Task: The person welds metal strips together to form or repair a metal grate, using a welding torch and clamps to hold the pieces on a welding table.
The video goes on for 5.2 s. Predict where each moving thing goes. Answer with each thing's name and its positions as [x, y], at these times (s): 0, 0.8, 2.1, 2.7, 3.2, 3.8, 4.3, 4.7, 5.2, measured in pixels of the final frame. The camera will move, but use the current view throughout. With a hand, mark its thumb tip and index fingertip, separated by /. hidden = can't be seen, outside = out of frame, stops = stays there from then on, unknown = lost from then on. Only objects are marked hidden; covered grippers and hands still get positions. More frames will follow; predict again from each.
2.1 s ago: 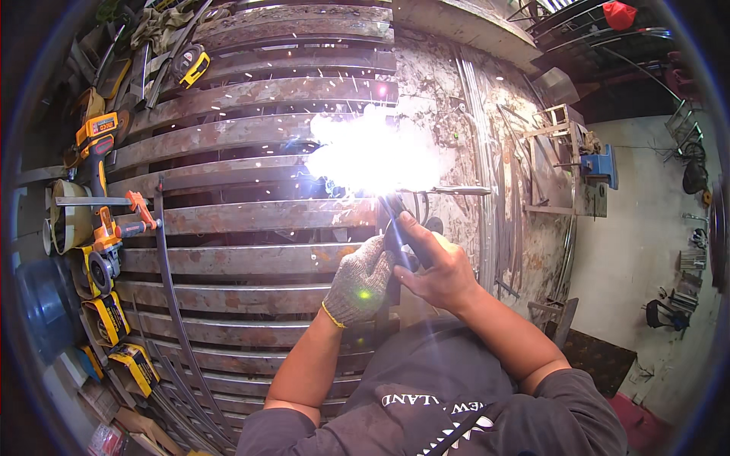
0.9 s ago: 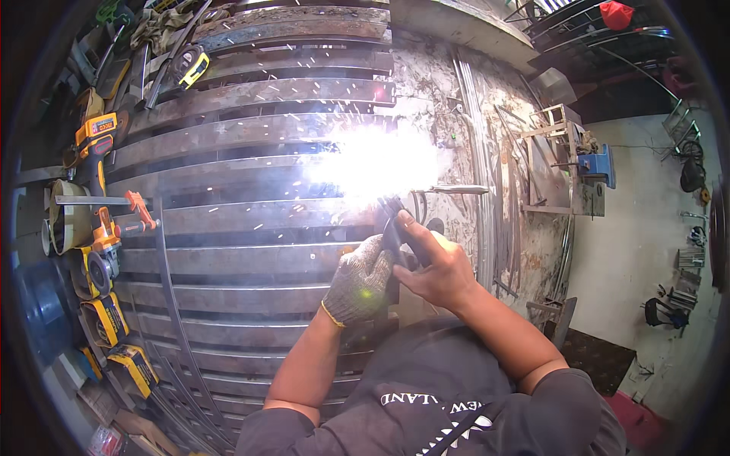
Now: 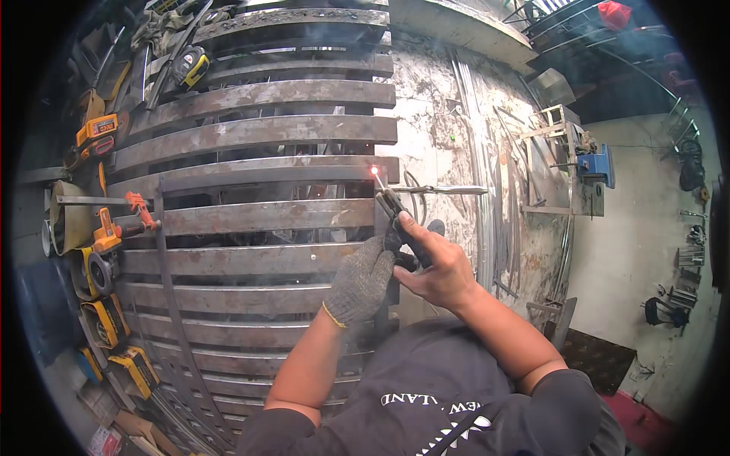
black welding electrode holder: [400, 228] [401, 233] [401, 229] [402, 240] [446, 228] [483, 238] [535, 170] [537, 190] [512, 164]
left hand: [390, 260]/[399, 248] [394, 257]/[403, 244] [389, 264]/[395, 247] [395, 265]/[396, 245] [391, 263]/[400, 261] [332, 288]/[338, 283] [364, 300]/[351, 298] [415, 286]/[392, 282] [398, 337]/[366, 340]
right hand: [398, 267]/[402, 212] [399, 270]/[405, 215] [398, 268]/[404, 213] [399, 269]/[401, 217] [427, 257]/[455, 212] [485, 260]/[490, 222] [520, 196]/[539, 150] [531, 213]/[534, 193] [510, 186]/[516, 181]

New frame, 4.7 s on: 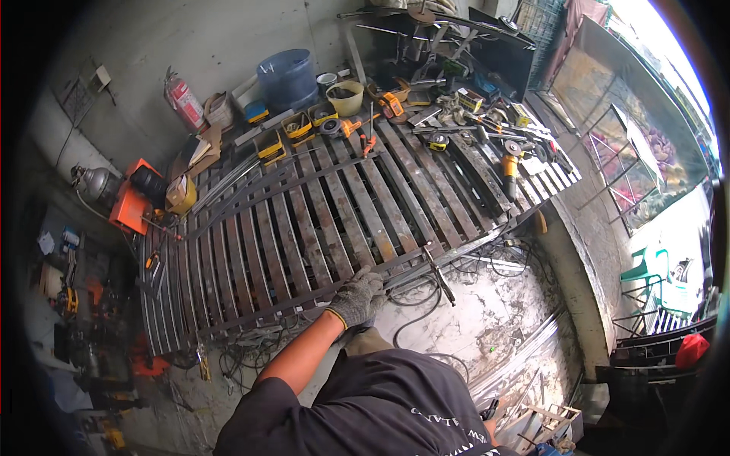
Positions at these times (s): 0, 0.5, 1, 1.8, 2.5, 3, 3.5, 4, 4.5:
black welding electrode holder: [488, 413] [495, 375] [500, 379] [496, 361] [489, 384] [489, 400] [494, 390] [473, 396] [430, 409]
short flat steel strip: hidden [248, 187] [248, 187] [248, 187] [248, 187] [264, 193] [265, 186] [271, 189] [255, 200]
short flat steel strip: hidden [236, 191] [236, 191] [234, 190] [233, 209] hidden hidden hidden hidden
left hand: [383, 298]/[381, 285] [349, 296]/[343, 276] [246, 237]/[243, 231] [226, 223]/[225, 221] [239, 223]/[244, 220] [256, 211]/[253, 208] [260, 197]/[254, 190] [248, 187]/[250, 188] [243, 211]/[246, 207]
right hand: [467, 418]/[485, 415] [478, 384]/[485, 389] [478, 390]/[491, 389] [474, 371]/[489, 363] [463, 396]/[487, 394] [464, 406]/[482, 408] [467, 396]/[479, 395] [443, 397]/[463, 403] [406, 416]/[421, 420]

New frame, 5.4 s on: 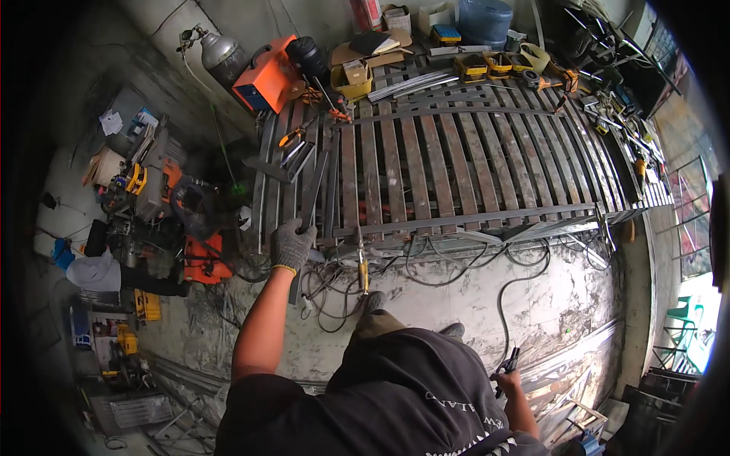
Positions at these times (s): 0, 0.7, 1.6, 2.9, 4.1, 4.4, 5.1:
black welding electrode holder: [508, 367] [455, 378] [433, 373] [341, 347] [319, 262] stops
short flat steel strip: [308, 219] [351, 184] [331, 177] [333, 167] stops
left hand: [314, 228]/[307, 227] [359, 191]/[357, 186] [328, 210]/[340, 207] [342, 214]/[350, 215] [334, 216]/[340, 217] stops
right hand: [490, 378]/[500, 375] [433, 381]/[451, 377] [412, 372]/[440, 374] [324, 335]/[359, 345] [295, 274]/[324, 256] stops

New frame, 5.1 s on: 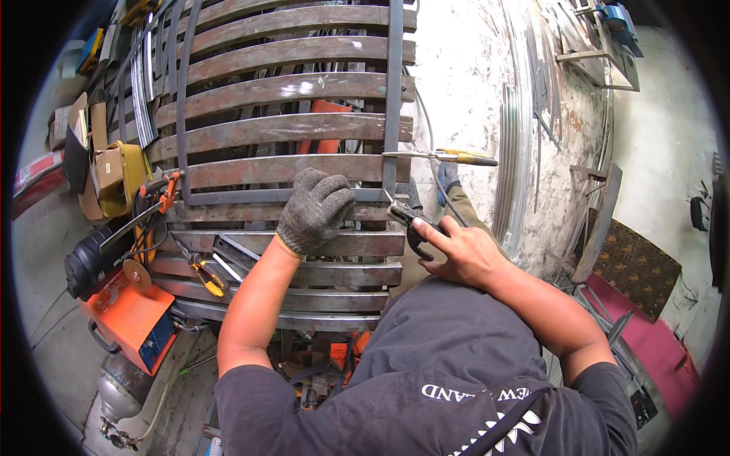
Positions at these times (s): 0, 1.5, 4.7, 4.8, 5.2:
black welding electrode holder: [416, 226] [569, 191] hidden hidden [139, 144]
short flat steel strip: [282, 196] [278, 195] [272, 200] [265, 202] [254, 183]
left hand: [347, 206]/[353, 195] [343, 201]/[349, 188] [370, 201]/[356, 221] [326, 193]/[311, 213] [257, 174]/[238, 198]
right hand: [430, 264]/[414, 221] [553, 204]/[582, 174] unknown

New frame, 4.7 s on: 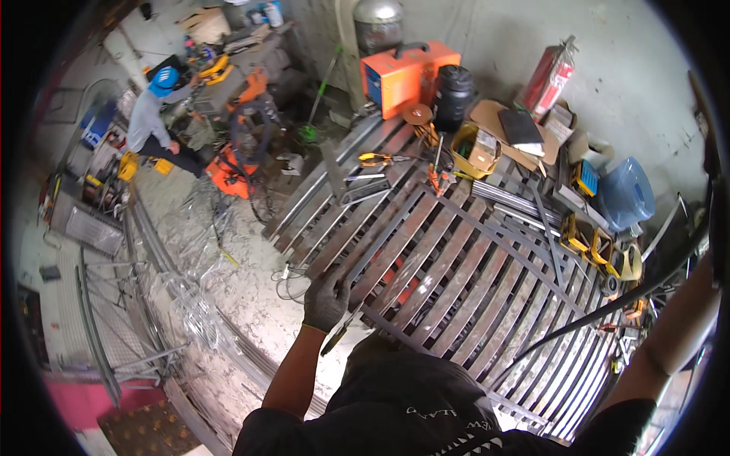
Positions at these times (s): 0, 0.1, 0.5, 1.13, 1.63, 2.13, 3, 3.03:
black welding electrode holder: hidden [637, 99] [458, 206] [428, 232] [429, 233] [419, 232] stops
short flat steel strip: [381, 239] [383, 234] [398, 230] [398, 231] [397, 231] [396, 228] stops
left hand: [345, 284]/[341, 270] [364, 266]/[360, 251] [401, 235]/[398, 214] [394, 244]/[399, 217] [396, 245]/[403, 219] [396, 240]/[402, 220] stops

